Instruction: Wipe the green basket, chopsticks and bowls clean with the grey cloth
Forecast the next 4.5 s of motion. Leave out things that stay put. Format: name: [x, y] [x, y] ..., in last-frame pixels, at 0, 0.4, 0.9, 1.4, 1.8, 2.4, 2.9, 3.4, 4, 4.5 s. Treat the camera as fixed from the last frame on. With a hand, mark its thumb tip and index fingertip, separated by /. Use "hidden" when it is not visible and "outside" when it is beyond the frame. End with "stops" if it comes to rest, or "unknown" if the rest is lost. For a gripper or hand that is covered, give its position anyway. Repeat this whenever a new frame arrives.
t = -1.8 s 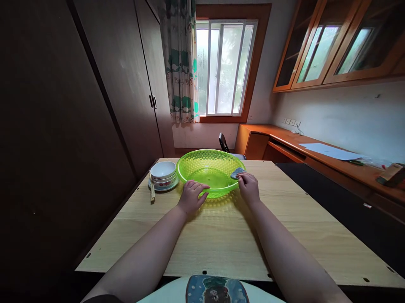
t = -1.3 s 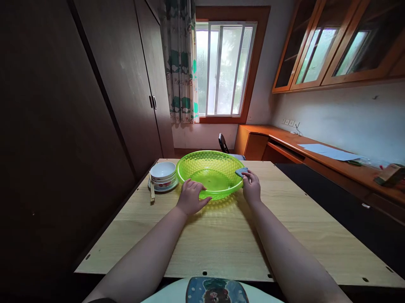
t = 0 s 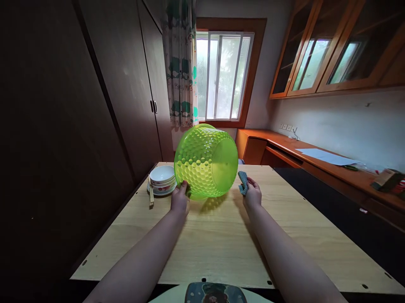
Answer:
green plastic basket: [206, 162] [212, 175] [211, 182] [209, 179] stops
grey cloth: [243, 183] [247, 182] [241, 183] [235, 183] [222, 185] [220, 186] [219, 187] [222, 185] stops
left hand: [185, 179]/[185, 177] [191, 184]/[194, 182] [192, 186]/[195, 186] [200, 196]/[207, 191] [203, 201]/[211, 194] [203, 201]/[210, 193] [201, 199]/[209, 191] [209, 203]/[210, 194] [197, 199]/[200, 190] [194, 198]/[198, 188]
right hand: [246, 180]/[248, 178] [248, 179]/[249, 178] [241, 182]/[240, 179] [233, 184]/[232, 176] [216, 195]/[212, 183] [217, 194]/[213, 179] [216, 195]/[212, 180] [221, 193]/[218, 179] stops

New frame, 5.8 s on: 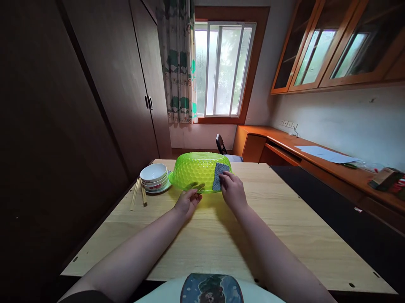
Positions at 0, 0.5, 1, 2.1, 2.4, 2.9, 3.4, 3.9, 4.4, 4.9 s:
green plastic basket: [202, 172] [202, 175] [204, 179] stops
grey cloth: [220, 176] [219, 182] [225, 183] [229, 183] [226, 183] [229, 183] [229, 182] [230, 182] [230, 181] [224, 182]
left hand: [198, 190]/[196, 184] [202, 191]/[198, 181] [204, 201]/[204, 184] [202, 201]/[203, 186] [203, 201]/[204, 185] [202, 201]/[203, 187] [201, 200]/[201, 186] [199, 199]/[200, 185] [189, 188]/[191, 180] [187, 184]/[193, 179]
right hand: [223, 181]/[218, 175] [217, 194]/[216, 186] [223, 190]/[222, 180] [226, 187]/[224, 177] [221, 191]/[220, 179] [224, 188]/[224, 176] [228, 186]/[226, 175] [228, 186]/[226, 176] [229, 187]/[227, 182] [222, 194]/[216, 191]

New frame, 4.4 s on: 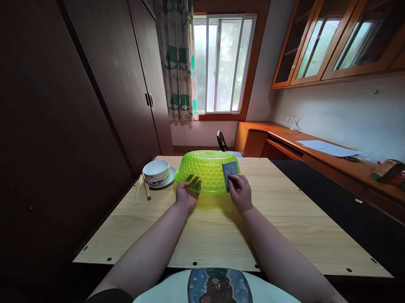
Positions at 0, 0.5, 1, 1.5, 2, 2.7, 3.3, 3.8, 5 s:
green plastic basket: [208, 172] [207, 172] [207, 172] [216, 171] [208, 172] [210, 172] [213, 171] stops
grey cloth: [231, 174] [225, 176] [220, 178] [220, 178] [201, 179] [206, 180] [199, 177] [196, 176] [195, 176]
left hand: [190, 182]/[192, 174] [188, 178]/[194, 173] [181, 177]/[187, 170] [181, 177]/[184, 174] [209, 186]/[202, 169] [211, 189]/[207, 171] [205, 183]/[196, 167] [202, 181]/[194, 166] [201, 182]/[193, 167]
right hand: [230, 180]/[228, 175] [223, 187]/[217, 184] [241, 176]/[241, 175] [246, 179]/[241, 175] [228, 183]/[222, 182] [223, 182]/[218, 181] [221, 183]/[217, 185] [216, 186]/[215, 187] [229, 183]/[225, 185]

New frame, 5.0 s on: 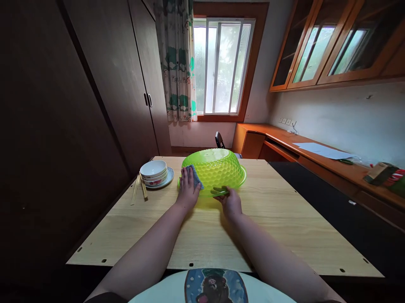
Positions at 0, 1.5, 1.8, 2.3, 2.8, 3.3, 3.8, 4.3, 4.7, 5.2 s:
left hand: [199, 183]/[191, 167] [198, 181]/[191, 165] [204, 187]/[198, 169] [199, 183]/[190, 169] [205, 187]/[195, 170] [203, 185]/[194, 169] [189, 176]/[192, 174] [198, 182]/[198, 178] [196, 182]/[193, 174] [194, 181]/[191, 172]
right hand: [226, 184]/[222, 185] [228, 180]/[220, 181] [223, 183]/[218, 185] [234, 180]/[224, 181] [221, 182]/[216, 182] [215, 185]/[213, 184] [217, 183]/[216, 184] [216, 185]/[215, 183] [216, 186]/[216, 185] [213, 190]/[217, 185]

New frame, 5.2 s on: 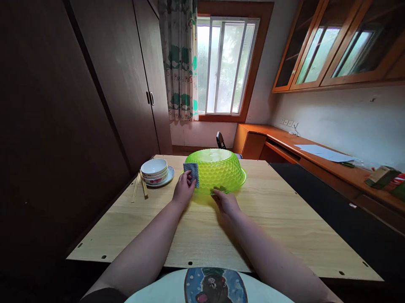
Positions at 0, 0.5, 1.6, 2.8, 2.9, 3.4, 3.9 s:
grey cloth: [192, 175] [192, 174] [194, 175] [199, 179] [197, 179] [194, 176] [193, 175]
left hand: [195, 180]/[192, 171] [193, 178]/[192, 169] [197, 181]/[194, 171] [202, 185]/[197, 175] [200, 184]/[196, 175] [197, 181]/[192, 173] [196, 179]/[191, 172]
right hand: [213, 189]/[217, 185] [213, 187]/[214, 185] [219, 185]/[218, 184] [217, 186]/[215, 185] [217, 187]/[217, 185] [233, 183]/[227, 182] [228, 182]/[221, 184]

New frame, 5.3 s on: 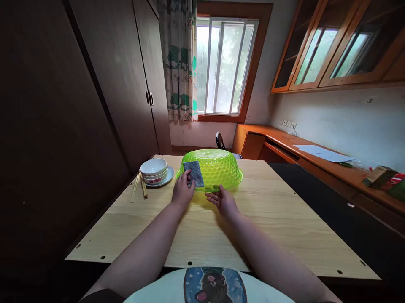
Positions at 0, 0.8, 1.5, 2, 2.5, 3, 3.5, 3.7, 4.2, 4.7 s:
grey cloth: [194, 174] [205, 174] [212, 181] [228, 179] [231, 178] [226, 177] [220, 177] [220, 176] [221, 179] [218, 180]
right hand: [218, 183]/[214, 185] [224, 182]/[219, 184] [206, 197]/[207, 178] [227, 181]/[227, 172] [231, 179]/[233, 165] [222, 184]/[221, 177] [213, 191]/[212, 192] [213, 192]/[210, 192] [214, 190]/[214, 180] [213, 191]/[211, 183]

